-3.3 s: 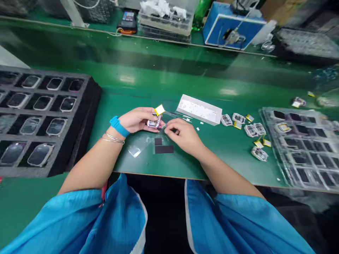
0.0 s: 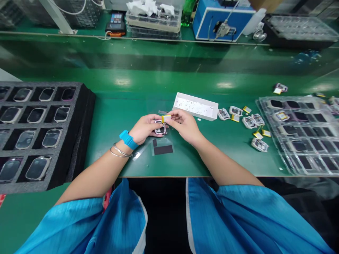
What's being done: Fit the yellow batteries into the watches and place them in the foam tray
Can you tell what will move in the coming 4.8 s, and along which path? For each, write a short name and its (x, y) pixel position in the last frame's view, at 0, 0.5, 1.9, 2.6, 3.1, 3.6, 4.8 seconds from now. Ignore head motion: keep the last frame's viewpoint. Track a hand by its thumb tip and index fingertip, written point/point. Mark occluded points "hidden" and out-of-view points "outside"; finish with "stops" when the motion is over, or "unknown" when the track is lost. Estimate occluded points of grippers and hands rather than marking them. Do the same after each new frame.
pink smartwatch with attached yellow battery: (160, 128) (161, 127) (162, 123) (164, 125) (164, 125) (157, 114) (154, 117)
left hand: (166, 126)/(164, 121) (167, 127)/(167, 121) (167, 125)/(168, 115) (170, 126)/(172, 120) (172, 129)/(171, 124) (159, 112)/(161, 104) (158, 123)/(159, 105)
right hand: (164, 121)/(167, 117) (165, 121)/(165, 121) (163, 128)/(163, 110) (160, 132)/(160, 112) (160, 132)/(156, 116) (167, 117)/(169, 107) (170, 117)/(169, 111)

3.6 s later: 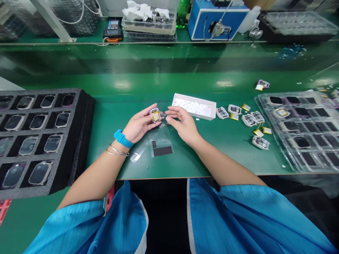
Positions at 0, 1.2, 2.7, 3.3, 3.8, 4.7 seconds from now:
pink smartwatch with attached yellow battery: (263, 84) (263, 84) (263, 84) (252, 75) (241, 52) (179, 108)
left hand: (157, 114)/(159, 105) (157, 124)/(157, 107) unknown
right hand: (165, 118)/(167, 109) (168, 118)/(167, 112) (174, 109)/(170, 108) (238, 79)/(241, 75) (207, 75)/(215, 56) (168, 122)/(167, 123)

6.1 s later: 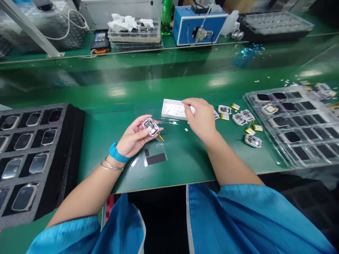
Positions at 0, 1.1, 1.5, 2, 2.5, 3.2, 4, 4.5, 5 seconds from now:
pink smartwatch with attached yellow battery: (151, 127) (155, 130) (154, 130) (148, 128) (147, 128) (155, 139) (138, 132) stops
left hand: (151, 129)/(151, 117) (157, 135)/(153, 120) (156, 134)/(153, 121) (148, 130)/(148, 118) (149, 128)/(148, 117) (158, 139)/(161, 127) (146, 123)/(144, 122) stops
right hand: (188, 106)/(180, 104) (161, 128)/(159, 133) (160, 129)/(160, 132) (153, 141)/(153, 121) (164, 130)/(161, 125) (158, 130)/(156, 127) (149, 149)/(148, 149) (148, 148)/(149, 151) (147, 152)/(148, 155)

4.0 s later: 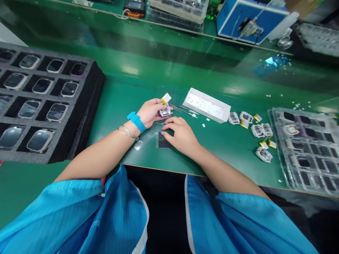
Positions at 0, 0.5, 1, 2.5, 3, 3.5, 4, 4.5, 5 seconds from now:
pink smartwatch with attached yellow battery: (165, 110) (166, 112) (165, 112) (170, 121) (170, 119) (175, 119) (171, 121) (172, 116) (177, 120)
small black adhesive pad: (160, 136) (160, 136) (162, 132) (173, 121) hidden hidden hidden hidden hidden
left hand: (167, 106)/(166, 105) (168, 108)/(167, 105) (169, 108)/(167, 105) (174, 117)/(173, 114) (176, 117)/(173, 114) (175, 125)/(180, 114) (176, 120)/(177, 115) (175, 115)/(178, 109) (186, 125)/(187, 118)
right hand: (162, 133)/(161, 133) (161, 132)/(161, 135) (165, 133)/(165, 137) (173, 122)/(177, 122) (174, 120)/(179, 116) (182, 110)/(183, 111) (177, 116)/(174, 118) (175, 118)/(172, 118) (170, 130)/(169, 112)

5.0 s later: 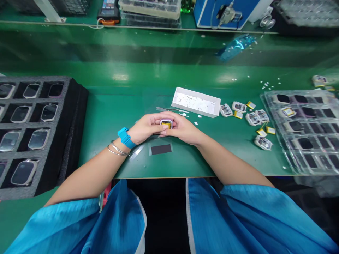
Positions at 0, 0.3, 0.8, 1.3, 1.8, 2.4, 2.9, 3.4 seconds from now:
pink smartwatch with attached yellow battery: (166, 124) (165, 124) (165, 124) (155, 108) (151, 111) stops
left hand: (174, 128)/(176, 120) (174, 128)/(174, 121) (173, 127)/(174, 120) (155, 105)/(157, 96) (160, 117)/(156, 99) (155, 117)/(156, 106) stops
right hand: (160, 136)/(157, 116) (159, 134)/(156, 117) (158, 132)/(156, 117) (164, 118)/(163, 107) (164, 118)/(163, 110) stops

